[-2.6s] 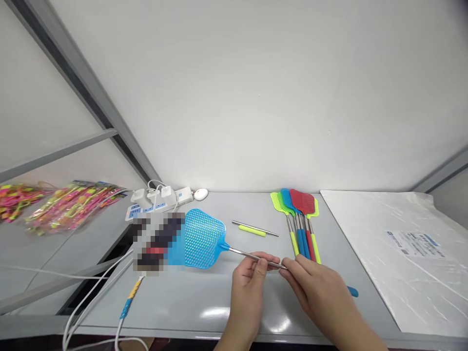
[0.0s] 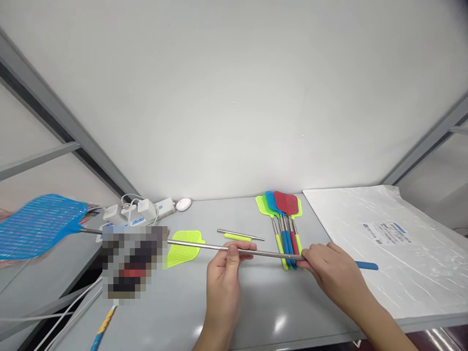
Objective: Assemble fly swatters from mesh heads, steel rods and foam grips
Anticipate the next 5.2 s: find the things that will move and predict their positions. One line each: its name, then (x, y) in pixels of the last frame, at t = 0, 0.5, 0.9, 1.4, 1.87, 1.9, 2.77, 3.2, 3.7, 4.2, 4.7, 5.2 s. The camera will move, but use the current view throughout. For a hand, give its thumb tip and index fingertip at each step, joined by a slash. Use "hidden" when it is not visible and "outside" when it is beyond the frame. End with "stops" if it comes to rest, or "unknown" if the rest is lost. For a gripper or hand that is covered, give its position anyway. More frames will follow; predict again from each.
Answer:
blue fly swatter with telescopic handle: (192, 245) (184, 249) (178, 246) (199, 243) (236, 246) (240, 247) (246, 251) (240, 256) (213, 249) (222, 246) (233, 242) (240, 239)
left hand: (236, 246)/(252, 249) (269, 245)/(278, 246) (256, 240)/(267, 243) (184, 235)/(206, 230) (196, 236)/(216, 237) (200, 236)/(220, 237) (180, 242)/(200, 238) (204, 243)/(219, 240) (162, 236)/(177, 228) (179, 237)/(190, 231) (214, 231)/(227, 229) (231, 225)/(246, 232)
right hand: (300, 259)/(306, 265) (298, 260)/(306, 263) (307, 248)/(315, 254) (322, 254)/(327, 254) (311, 256)/(327, 260) (308, 256)/(326, 261) (287, 258)/(306, 263) (255, 268)/(269, 268) (275, 269)/(289, 280) (279, 257)/(281, 255) (260, 262)/(264, 271) (262, 264)/(260, 278)

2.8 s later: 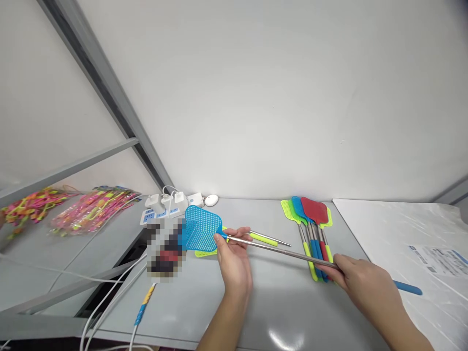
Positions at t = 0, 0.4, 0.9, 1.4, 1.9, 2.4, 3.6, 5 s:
blue fly swatter with telescopic handle: (282, 251) (276, 254) (250, 243) (257, 242) (267, 240) (275, 238) (311, 225) (310, 217)
steel rod: (268, 238) (268, 238) (268, 238) (268, 238) (268, 238) (268, 238) (269, 229) (273, 230)
left hand: (218, 233)/(234, 231) (238, 236)/(252, 236) (202, 224)/(213, 219) (214, 228)/(222, 223) (248, 227)/(258, 226) (264, 223)/(278, 232) (280, 234)/(284, 237) (268, 259)/(270, 246)
right hand: (320, 265)/(341, 273) (289, 269)/(301, 272) (309, 274)/(323, 287) (314, 262)/(315, 261) (293, 264)/(295, 274) (294, 266)/(290, 281) (320, 237)/(319, 235) (288, 231)/(289, 234)

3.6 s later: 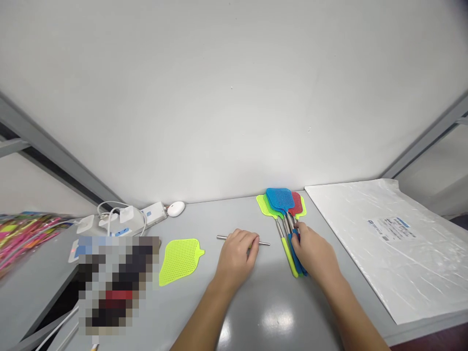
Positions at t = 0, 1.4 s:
left hand: (256, 241)/(261, 242) (247, 271)/(248, 255)
right hand: (297, 234)/(295, 230) (265, 235)/(266, 237)

